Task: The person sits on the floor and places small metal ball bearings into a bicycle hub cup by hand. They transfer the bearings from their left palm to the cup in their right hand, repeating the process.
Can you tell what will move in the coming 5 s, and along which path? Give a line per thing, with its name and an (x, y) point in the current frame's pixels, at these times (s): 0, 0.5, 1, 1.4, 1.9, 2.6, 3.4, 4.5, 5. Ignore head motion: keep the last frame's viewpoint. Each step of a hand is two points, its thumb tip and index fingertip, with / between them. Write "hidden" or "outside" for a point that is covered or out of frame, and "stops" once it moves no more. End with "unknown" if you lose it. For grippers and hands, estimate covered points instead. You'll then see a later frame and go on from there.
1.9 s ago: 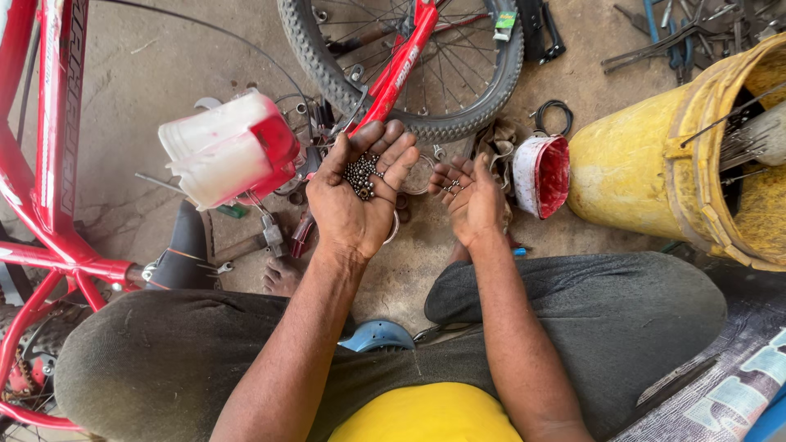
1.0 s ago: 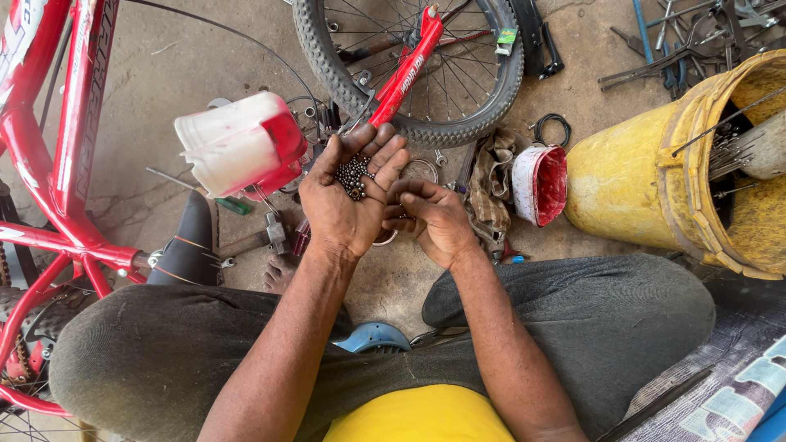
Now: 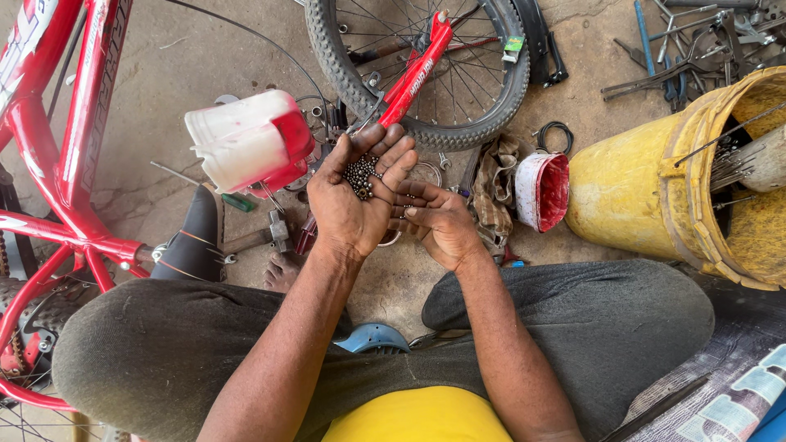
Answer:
pile of small steel ball bearings: (361, 174) (361, 175) (362, 177) (363, 177) (363, 178) (371, 178) (391, 178) (357, 172) (357, 172)
few small steel ball bearings: (407, 205) (408, 207) (406, 209) (409, 207) (407, 215) (428, 213) (473, 202) (398, 221) (399, 213)
left hand: (337, 137)/(378, 130) (338, 137)/(380, 130) (338, 140)/(381, 132) (340, 141)/(383, 133) (341, 142)/(383, 133) (350, 142)/(390, 133) (372, 138)/(411, 137) (334, 134)/(374, 125) (333, 135)/(374, 125)
right hand: (407, 208)/(398, 186) (426, 186)/(398, 186) (413, 208)/(396, 186) (411, 202)/(400, 187) (410, 199)/(400, 189) (441, 177)/(426, 196) (516, 172)/(477, 180) (398, 227)/(385, 206) (423, 183)/(386, 199)

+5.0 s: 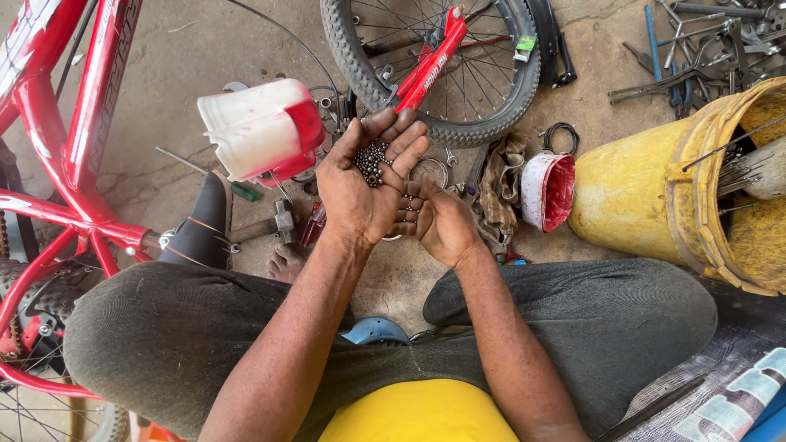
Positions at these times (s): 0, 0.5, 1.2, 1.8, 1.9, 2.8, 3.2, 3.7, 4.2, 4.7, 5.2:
pile of small steel ball bearings: (370, 161) (371, 162) (383, 162) (385, 165) (383, 166) (376, 165) stops
few small steel ball bearings: (408, 205) (413, 201) (448, 201) (440, 196) (434, 203) (413, 229) (412, 225) (411, 224) (449, 198) (422, 206) (421, 207)
left hand: (349, 123)/(389, 115) (350, 123)/(391, 114) (363, 124)/(405, 116) (367, 125)/(410, 119) (365, 126)/(407, 119) (354, 123)/(400, 114) stops
right hand: (433, 176)/(395, 191) (423, 196)/(408, 183) (454, 187)/(450, 172) (473, 170)/(435, 175) (474, 170)/(427, 177) (412, 217)/(398, 211) (412, 227)/(398, 208) (419, 204)/(401, 195) (473, 166)/(447, 171) (444, 176)/(416, 185) (436, 174)/(408, 191)

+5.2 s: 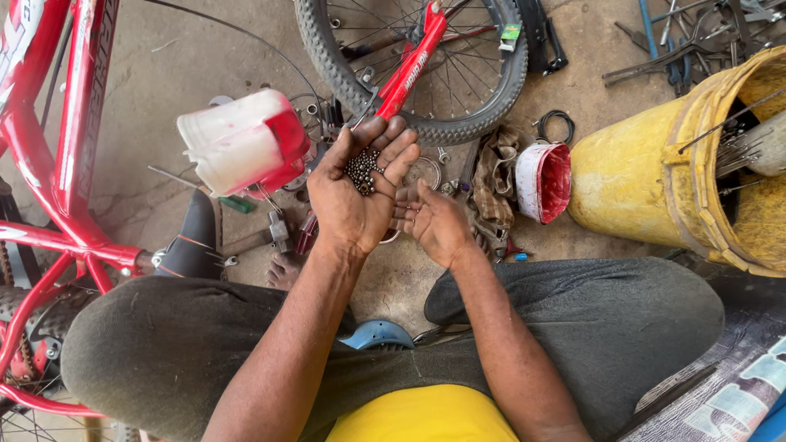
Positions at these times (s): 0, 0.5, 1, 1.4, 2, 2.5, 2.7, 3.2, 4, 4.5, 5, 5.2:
few small steel ball bearings: (413, 210) (405, 209) (402, 213) (399, 213) (399, 215) (405, 220) (405, 224) hidden hidden hidden hidden hidden
right hand: (426, 175)/(399, 194) (421, 178)/(396, 198) (420, 182)/(391, 199) (405, 204)/(392, 188) (418, 188)/(383, 197) (431, 187)/(390, 200) (424, 194)/(390, 203) (407, 216)/(393, 202) (399, 208)/(387, 190) (436, 166)/(426, 164) (466, 164)/(455, 157) (488, 178)/(481, 158)

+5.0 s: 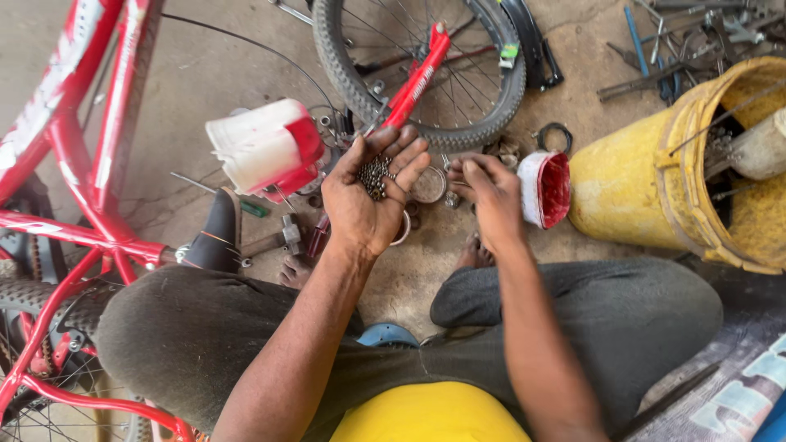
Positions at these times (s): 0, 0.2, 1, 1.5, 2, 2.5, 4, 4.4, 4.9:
pile of small steel ball bearings: (373, 176) (372, 169) (389, 183) (388, 192) (387, 200) (381, 189) (376, 182) (375, 180) (352, 161)
few small steel ball bearings: hidden hidden hidden hidden hidden (409, 164) (421, 166) (419, 170) (420, 206)
left hand: (353, 137)/(393, 131) (350, 133)/(390, 128) (366, 145)/(406, 132) (371, 177)/(407, 170) (371, 165)/(406, 156) (366, 149)/(395, 140) (353, 146)/(393, 142) (352, 145)/(392, 140) (324, 125)/(362, 115)
right hand: (468, 165)/(458, 159) (488, 172)/(482, 155) (421, 164)/(395, 136) (393, 215)/(388, 200) (391, 179)/(388, 178) (424, 142)/(399, 148) (443, 123)/(401, 152) (424, 163)/(400, 157) (422, 183)/(405, 197)

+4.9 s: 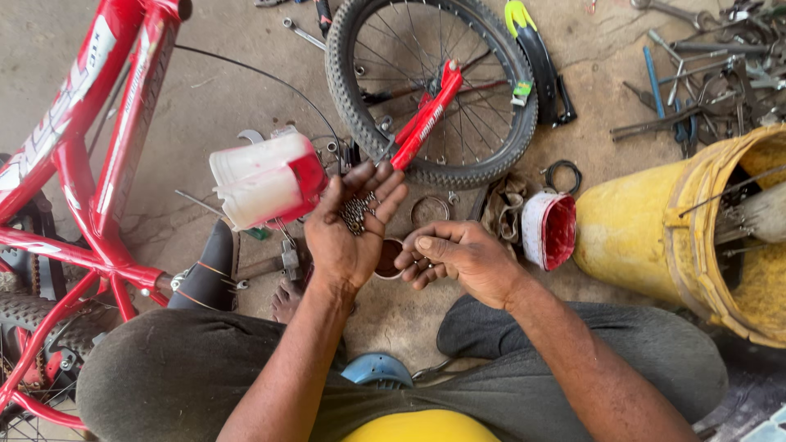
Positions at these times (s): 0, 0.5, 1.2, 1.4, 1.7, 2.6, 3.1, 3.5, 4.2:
pile of small steel ball bearings: (356, 212) (361, 214) (356, 214) (356, 214) (356, 215) (364, 215) (375, 219) stops
few small steel ball bearings: (421, 262) (430, 268) (426, 252) (430, 260) (432, 265) (450, 249) (460, 240) (457, 236) (451, 233)
left hand: (329, 176)/(368, 167) (335, 178)/(376, 170) (334, 179)/(372, 169) (331, 178)/(370, 169) (332, 178)/(371, 169) (339, 179)/(378, 172) (354, 183)/(393, 179) stops
right hand: (425, 241)/(407, 250) (431, 238)/(410, 261) (436, 236)/(410, 229) (434, 244)/(409, 238) (428, 250)/(407, 247) (439, 241)/(430, 224) (500, 205)/(455, 212) (461, 240)/(446, 211) (485, 201)/(441, 206)

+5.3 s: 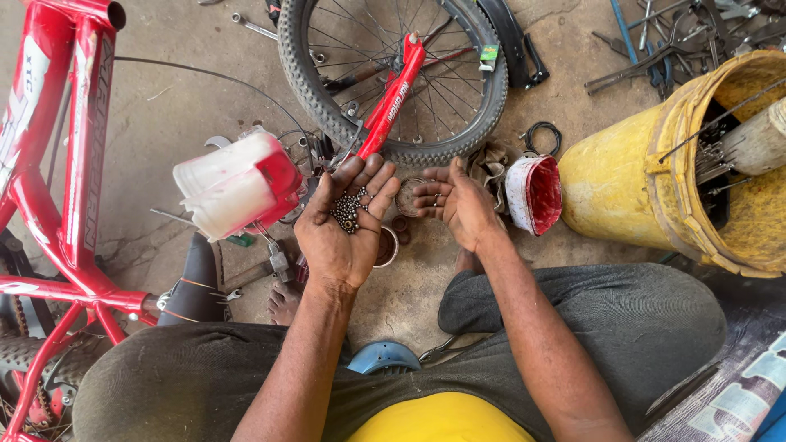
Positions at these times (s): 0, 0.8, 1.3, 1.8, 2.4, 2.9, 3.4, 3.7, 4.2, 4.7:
pile of small steel ball bearings: (346, 210) (346, 210) (355, 213) (372, 219) (368, 229) (371, 231) (374, 232) (368, 225) (353, 213) (354, 213)
left hand: (320, 176)/(358, 163) (314, 177)/(355, 158) (324, 176)/(366, 162) (339, 179)/(393, 166) (339, 183)/(390, 173) (349, 196)/(393, 189) (357, 197)/(389, 191) (351, 187)/(386, 177) (327, 179)/(368, 168) (329, 178)/(368, 168)
right hand: (461, 160)/(427, 174) (393, 209)/(389, 222) (434, 187)/(425, 177) (392, 205)/(382, 196) (389, 224)/(362, 204) (378, 242)/(370, 231) (403, 218)/(395, 205) (421, 196)/(393, 204) (433, 187)/(385, 206) (409, 222)/(383, 198)

